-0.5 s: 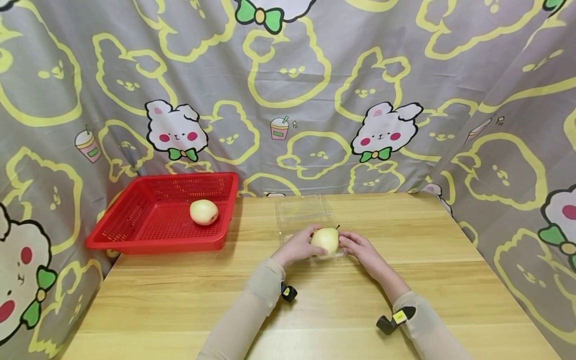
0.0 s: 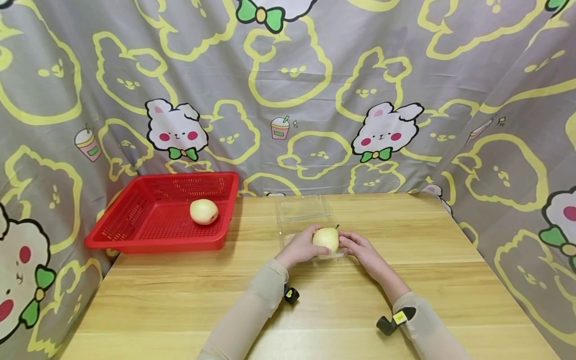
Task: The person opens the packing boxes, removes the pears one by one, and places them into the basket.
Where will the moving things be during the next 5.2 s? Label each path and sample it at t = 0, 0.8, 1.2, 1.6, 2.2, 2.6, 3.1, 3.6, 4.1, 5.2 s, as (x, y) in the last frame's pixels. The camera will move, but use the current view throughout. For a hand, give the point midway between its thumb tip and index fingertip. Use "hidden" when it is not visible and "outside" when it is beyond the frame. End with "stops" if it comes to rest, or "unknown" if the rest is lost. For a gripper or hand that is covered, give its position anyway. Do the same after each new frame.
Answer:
pale yellow pear: (326, 240) (317, 232) (311, 226) (305, 220) (296, 212) (286, 205) (270, 200) (254, 194) (237, 191) (204, 188)
left hand: (328, 240) (320, 229) (312, 221) (306, 216) (297, 208) (286, 203) (268, 196) (253, 192) (234, 188) (199, 184)

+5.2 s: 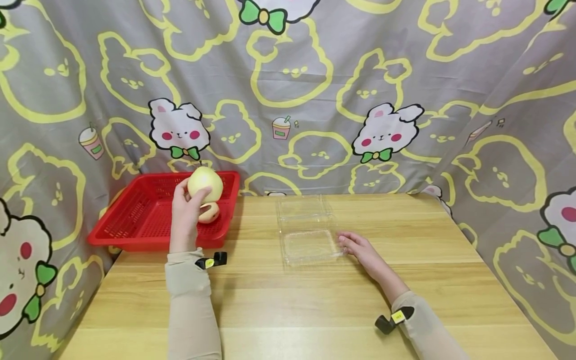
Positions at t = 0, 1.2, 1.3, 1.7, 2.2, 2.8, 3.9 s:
pale yellow pear: (205, 186) (175, 174) (172, 173) (166, 171) (163, 173) (165, 180) (167, 194)
left hand: (200, 182) (169, 170) (167, 168) (160, 166) (157, 169) (158, 175) (165, 189)

